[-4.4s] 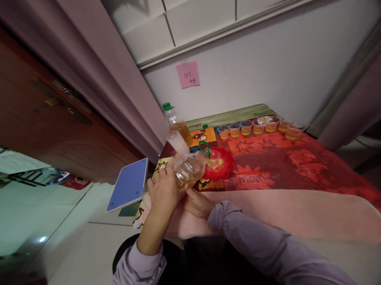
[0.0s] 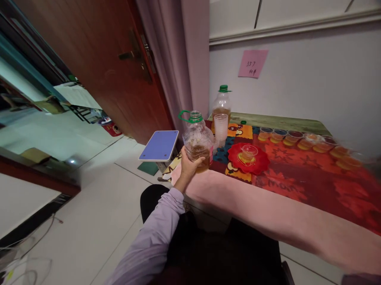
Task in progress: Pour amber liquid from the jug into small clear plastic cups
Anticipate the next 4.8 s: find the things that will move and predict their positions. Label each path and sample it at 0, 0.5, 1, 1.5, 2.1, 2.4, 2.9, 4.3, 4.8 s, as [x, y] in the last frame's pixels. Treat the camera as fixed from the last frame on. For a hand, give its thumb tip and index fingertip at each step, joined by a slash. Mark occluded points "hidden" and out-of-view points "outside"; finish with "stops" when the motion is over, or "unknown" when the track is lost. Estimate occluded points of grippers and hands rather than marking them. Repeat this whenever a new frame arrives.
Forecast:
small clear plastic cup: [249, 154] [249, 154] [249, 154] [249, 154] [248, 148] [247, 147] [267, 137] [328, 152] [328, 152]

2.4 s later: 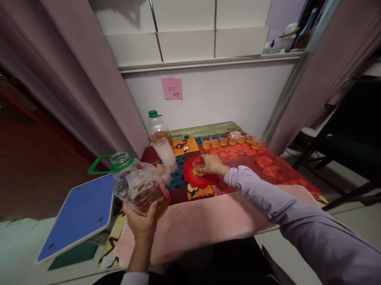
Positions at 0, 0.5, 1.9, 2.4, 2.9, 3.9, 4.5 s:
small clear plastic cup: [199, 165] [210, 150] [248, 145] stops
small clear plastic cup: hidden hidden hidden [167, 173] [168, 174] [201, 169] [201, 168]
right hand: [197, 172]/[199, 160] [208, 150]/[215, 149] [219, 143]/[220, 139] [169, 175]/[163, 175] [168, 176]/[167, 177] [205, 169]/[201, 167] [168, 205]/[168, 189]

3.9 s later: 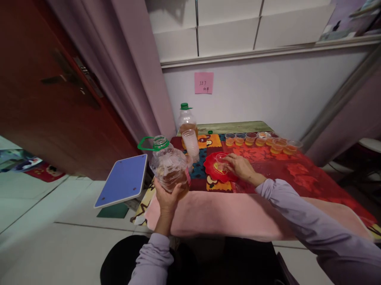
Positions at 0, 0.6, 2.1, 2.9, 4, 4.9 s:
open clear plastic jug with green handle: [170, 166] [169, 168] [196, 169] stops
left hand: [179, 183]/[159, 174] [181, 181]/[162, 174] [194, 180]/[182, 166] [195, 179]/[185, 165] stops
right hand: [226, 164]/[222, 161] [188, 188]/[190, 174] [197, 183]/[188, 181] stops

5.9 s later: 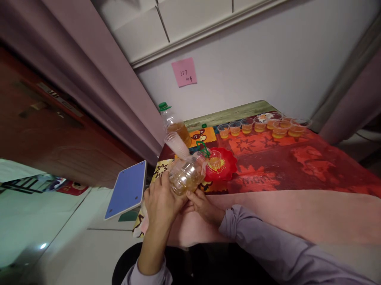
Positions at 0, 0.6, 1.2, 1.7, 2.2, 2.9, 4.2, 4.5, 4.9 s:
open clear plastic jug with green handle: [185, 176] [153, 183] [156, 180] [156, 179] [154, 181] [152, 184] [159, 179] stops
small clear plastic cup: [215, 161] [215, 161] [215, 161] [212, 159] [224, 139] [260, 131] [264, 133] stops
left hand: [183, 188]/[169, 173] [165, 192]/[149, 189] [169, 194]/[151, 187] [169, 193]/[151, 187] unknown
right hand: [185, 192]/[180, 187] [183, 192]/[185, 196] [194, 176]/[196, 176] [210, 164]/[214, 151] [221, 140]/[229, 133] [257, 132]/[264, 124] [184, 169]/[182, 169] [186, 169]/[185, 169] [183, 165]/[184, 167]

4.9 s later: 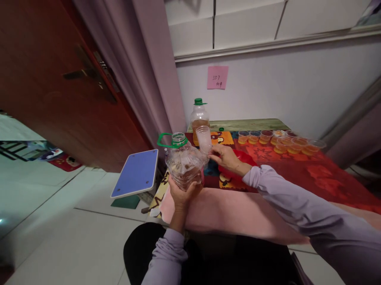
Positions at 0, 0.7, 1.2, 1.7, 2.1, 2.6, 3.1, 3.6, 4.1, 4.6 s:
open clear plastic jug with green handle: [185, 164] [183, 164] [182, 165] [186, 164] [208, 164] [209, 166] [210, 166] [212, 166] stops
small clear plastic cup: [205, 158] [235, 160] stops
left hand: [196, 181]/[174, 170] [193, 180]/[174, 170] [195, 180]/[175, 170] [198, 177]/[177, 169] [210, 177]/[192, 158] [205, 177]/[195, 160] [205, 176]/[195, 160] [205, 174]/[197, 159] stops
right hand: [209, 155]/[210, 157] [240, 163]/[237, 163] [236, 162]/[241, 150] [199, 189]/[200, 171] [212, 184]/[205, 170] [211, 181]/[200, 176] [214, 178]/[201, 175] [217, 176]/[201, 174] stops

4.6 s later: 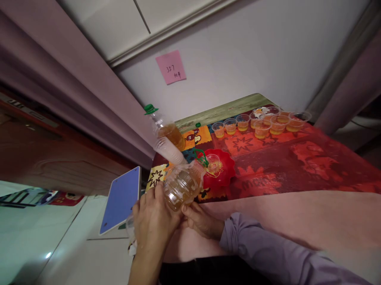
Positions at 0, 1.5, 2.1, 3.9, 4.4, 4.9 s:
open clear plastic jug with green handle: [180, 187] [180, 188] [180, 188] [147, 196] [145, 195] [144, 196]
left hand: [174, 201]/[162, 185] [173, 201]/[160, 186] [174, 202]/[161, 186] [163, 208]/[142, 206] stops
right hand: [180, 207]/[169, 203] [180, 208]/[171, 203] [180, 209]/[172, 203] [185, 200]/[189, 199] [209, 169]/[212, 153] [207, 166]/[209, 152]

